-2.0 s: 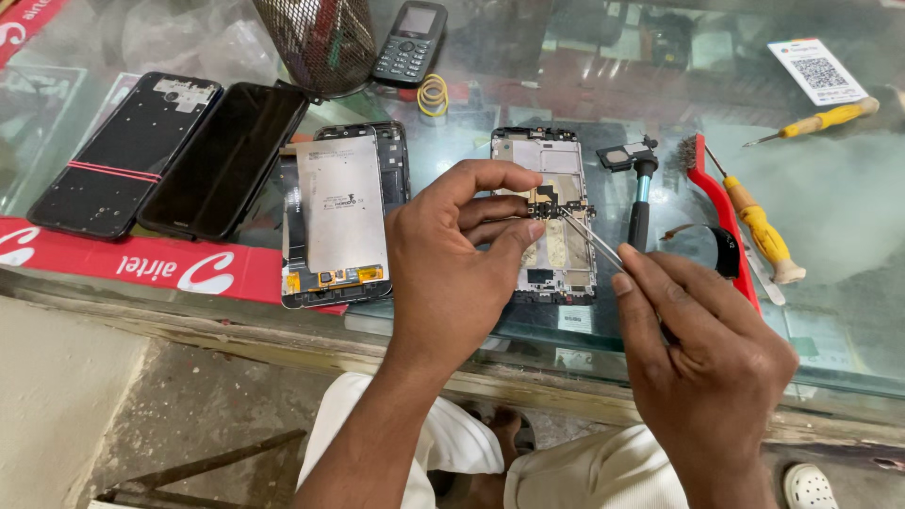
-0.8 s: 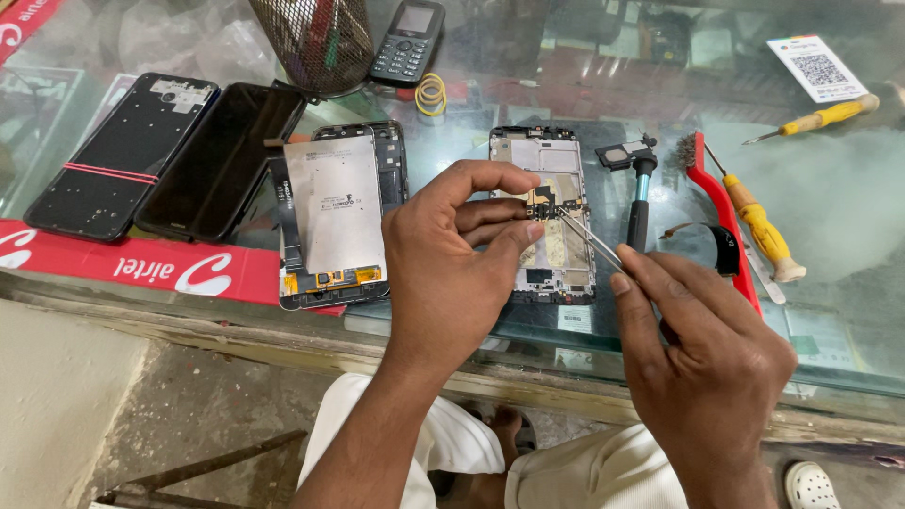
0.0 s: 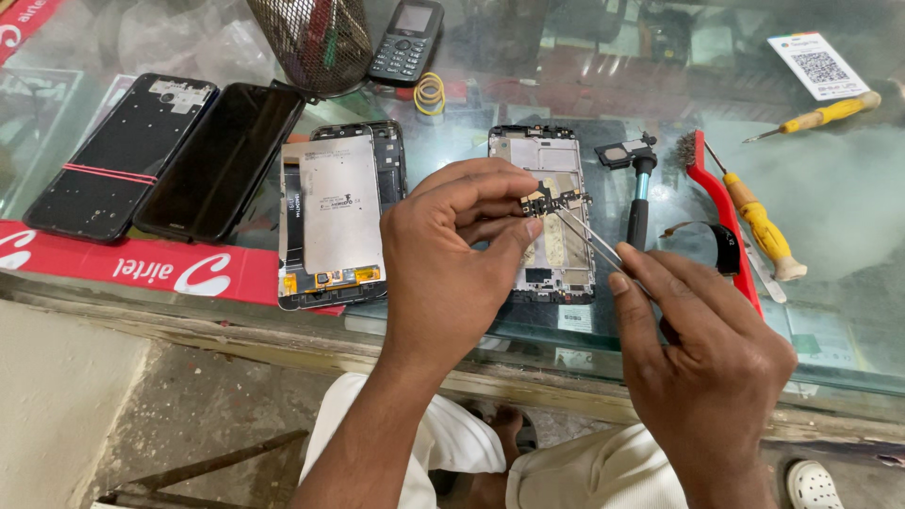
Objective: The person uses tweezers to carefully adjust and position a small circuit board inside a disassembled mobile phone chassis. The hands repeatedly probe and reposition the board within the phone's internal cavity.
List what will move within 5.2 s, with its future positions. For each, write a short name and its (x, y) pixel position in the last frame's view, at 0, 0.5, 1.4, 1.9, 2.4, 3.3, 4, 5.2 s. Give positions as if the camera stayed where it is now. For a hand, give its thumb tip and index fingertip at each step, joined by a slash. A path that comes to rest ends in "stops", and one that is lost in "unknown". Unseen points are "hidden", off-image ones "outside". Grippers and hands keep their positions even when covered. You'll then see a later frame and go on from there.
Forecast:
small black circuit board: (553, 204) (552, 203) (550, 209) (549, 204) (540, 207) (534, 209) (574, 169) (571, 167)
metal tweezers: (609, 254) (608, 254) (606, 255) (607, 254) (598, 255) (593, 256) (641, 224) (642, 222)
left hand: (534, 222)/(533, 187) (536, 221)/(531, 186) (537, 220)/(530, 192) (534, 219)/(527, 200) (528, 222)/(520, 203) (519, 220)/(517, 187) (556, 186)/(553, 146) (551, 180)/(550, 144)
right hand: (622, 273)/(633, 244) (619, 271)/(630, 241) (619, 269)/(625, 243) (617, 269)/(628, 242) (613, 271)/(619, 245) (604, 275)/(615, 244) (662, 253)/(675, 216) (657, 246)/(662, 213)

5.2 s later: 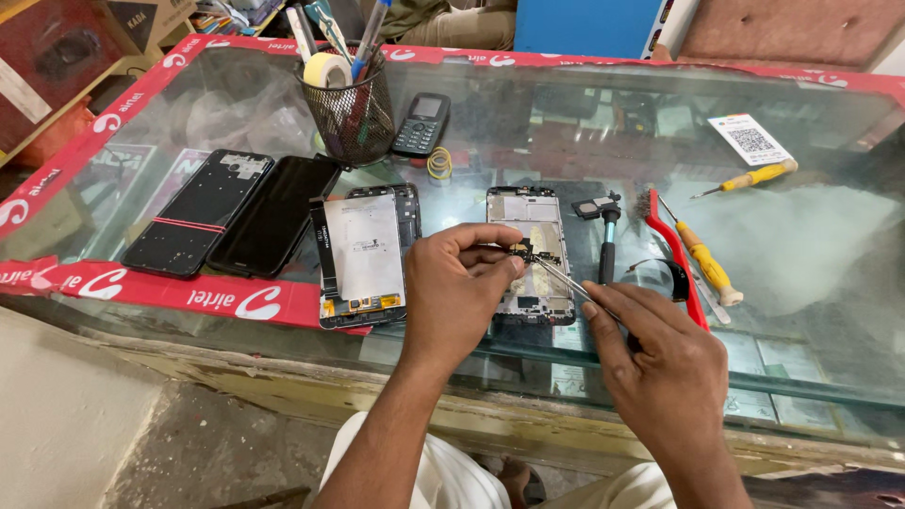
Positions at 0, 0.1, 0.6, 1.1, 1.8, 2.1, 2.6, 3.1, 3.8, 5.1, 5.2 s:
small black circuit board: (530, 253) (530, 253) (530, 253) (532, 244) (529, 240) (541, 254) (548, 259) (526, 261) (542, 268) (541, 277) (540, 278)
metal tweezers: (580, 290) (579, 290) (579, 288) (659, 243) (654, 313) (665, 329) (669, 321) (681, 327) (681, 349) (693, 341) (689, 339)
left hand: (519, 261)/(518, 237) (519, 263)/(518, 239) (518, 261)/(515, 237) (501, 242)/(511, 232) (490, 231)/(511, 221) (521, 243)/(523, 234) (545, 255)/(545, 249) (463, 307)/(458, 290) (544, 259)/(575, 248) (535, 281)/(563, 267) (535, 281)/(563, 267)
right hand: (590, 306)/(593, 283) (589, 306)/(592, 284) (591, 301)/(595, 279) (667, 301)/(653, 272) (636, 275)/(630, 277) (630, 278)/(621, 266) (628, 279)/(620, 254) (629, 296)/(648, 261) (619, 314)/(640, 299) (636, 308)/(667, 294) (633, 303)/(665, 291)

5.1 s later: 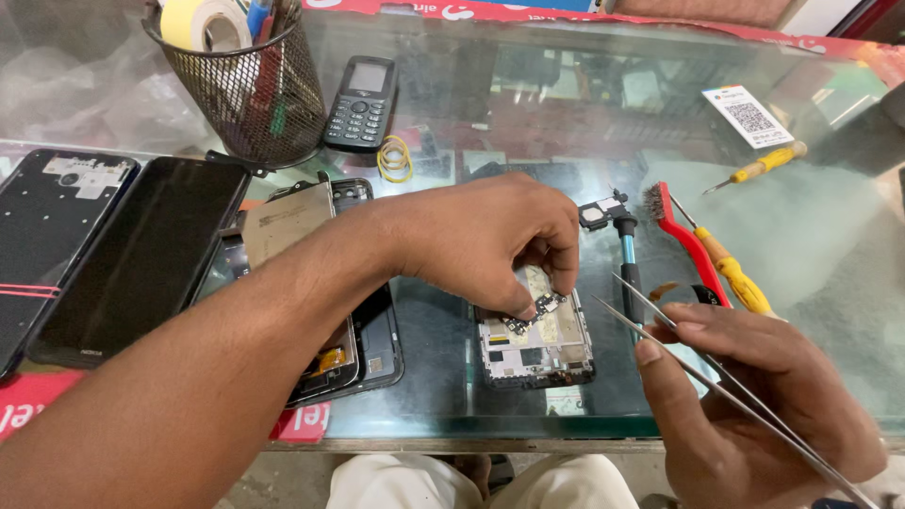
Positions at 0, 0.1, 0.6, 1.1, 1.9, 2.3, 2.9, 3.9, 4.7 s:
metal tweezers: (735, 394) (734, 395) (728, 385) (684, 366) (669, 359) (670, 360) (670, 366) (666, 357) (665, 364)
left hand: (522, 311)/(555, 290) (523, 310)/(555, 289) (520, 303)/(553, 287) (520, 288)/(537, 275) stops
right hand: (655, 346)/(696, 331) (653, 342)/(696, 330) (640, 352)/(674, 331) (610, 342)/(636, 328) (597, 328)/(617, 307) (595, 326)/(615, 309) (597, 330)/(620, 320) (591, 329)/(617, 305) (593, 333)/(616, 319)

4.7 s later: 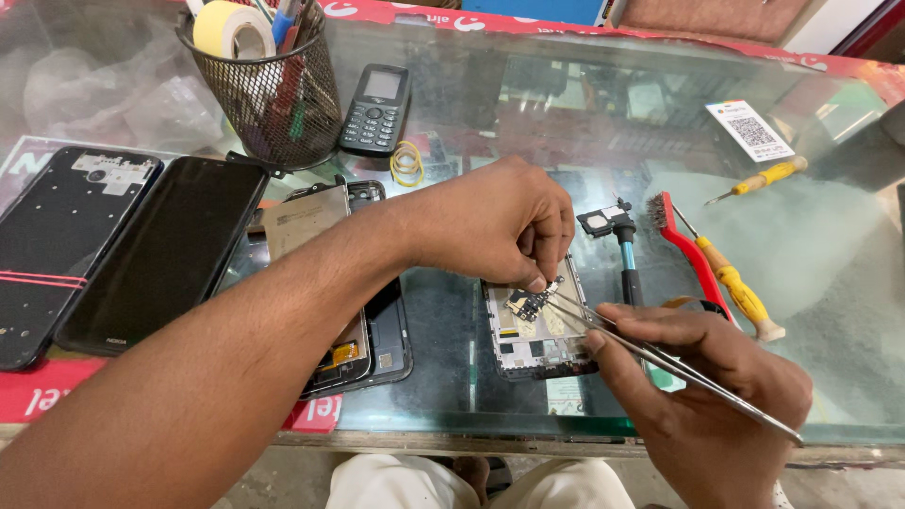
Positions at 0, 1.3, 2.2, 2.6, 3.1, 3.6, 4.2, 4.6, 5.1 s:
left hand: (532, 291)/(543, 281) (533, 291)/(539, 278) (528, 288)/(551, 279) (532, 296)/(546, 281) (529, 290)/(545, 279) (518, 304)/(545, 284) stops
right hand: (599, 333)/(622, 319) (594, 341)/(610, 332) (599, 337)/(617, 315) (596, 340)/(615, 320) (602, 333)/(623, 311) (596, 331)/(614, 306) (595, 331)/(610, 312) (599, 323)/(618, 318) (605, 339)/(619, 326)

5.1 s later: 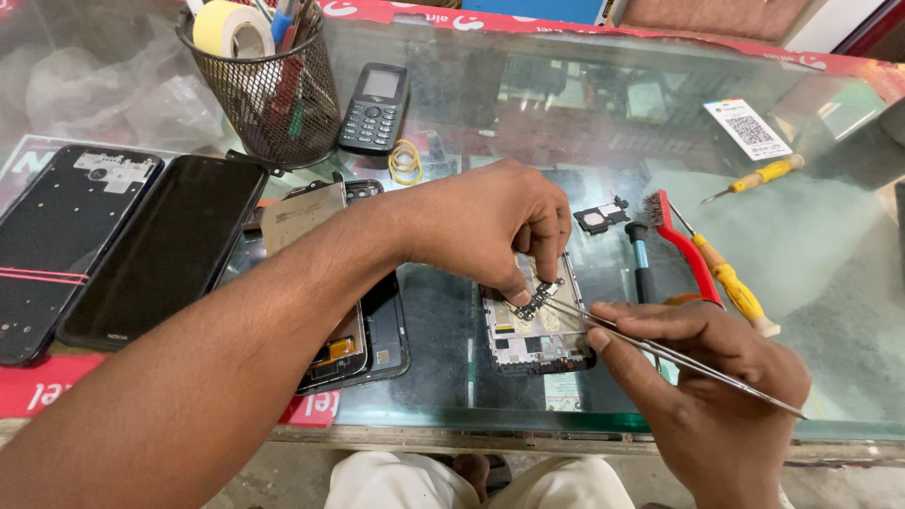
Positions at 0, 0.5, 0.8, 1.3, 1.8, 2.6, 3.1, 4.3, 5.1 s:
right hand: (602, 336)/(617, 322) (600, 334)/(615, 317) (597, 329)/(612, 320) (597, 325)/(611, 317) (600, 315)/(617, 314) (598, 341)/(613, 314) (597, 343)/(611, 323) (610, 335)/(627, 319) (598, 346)/(614, 335)

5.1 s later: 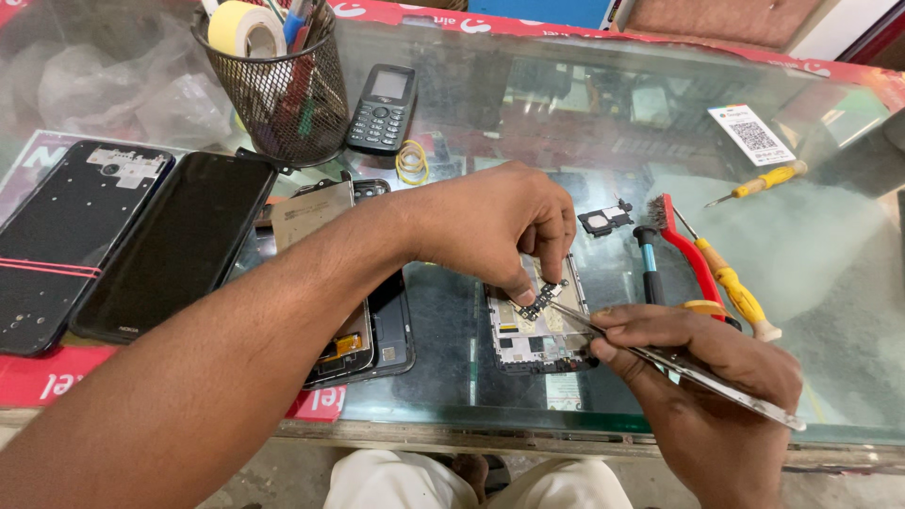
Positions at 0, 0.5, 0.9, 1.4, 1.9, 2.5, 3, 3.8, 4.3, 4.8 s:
small black circuit board: (540, 300) (540, 300) (540, 300) (543, 292) (559, 285) (556, 283) (553, 294) (536, 309) stops
metal tweezers: (676, 365) (673, 369) (669, 367) (700, 351) (681, 310) (682, 299) (695, 334) (639, 406) (664, 404) (660, 401)
left hand: (520, 302)/(547, 281) (520, 302)/(547, 281) (520, 302)/(547, 282) (526, 297)/(551, 276) (556, 292)/(590, 277) (559, 288)/(584, 280) (540, 284)/(563, 268) (518, 310)/(546, 289) (524, 304)/(551, 289) (518, 316)/(560, 296)
right hand: (601, 347)/(617, 336) (601, 349)/(617, 339) (601, 346)/(617, 338) (635, 306)/(671, 297) (640, 274)/(652, 256) (633, 272)/(656, 245) (635, 306)/(666, 276) (571, 393)/(604, 368) (588, 380)/(619, 346) (600, 395)/(618, 364)

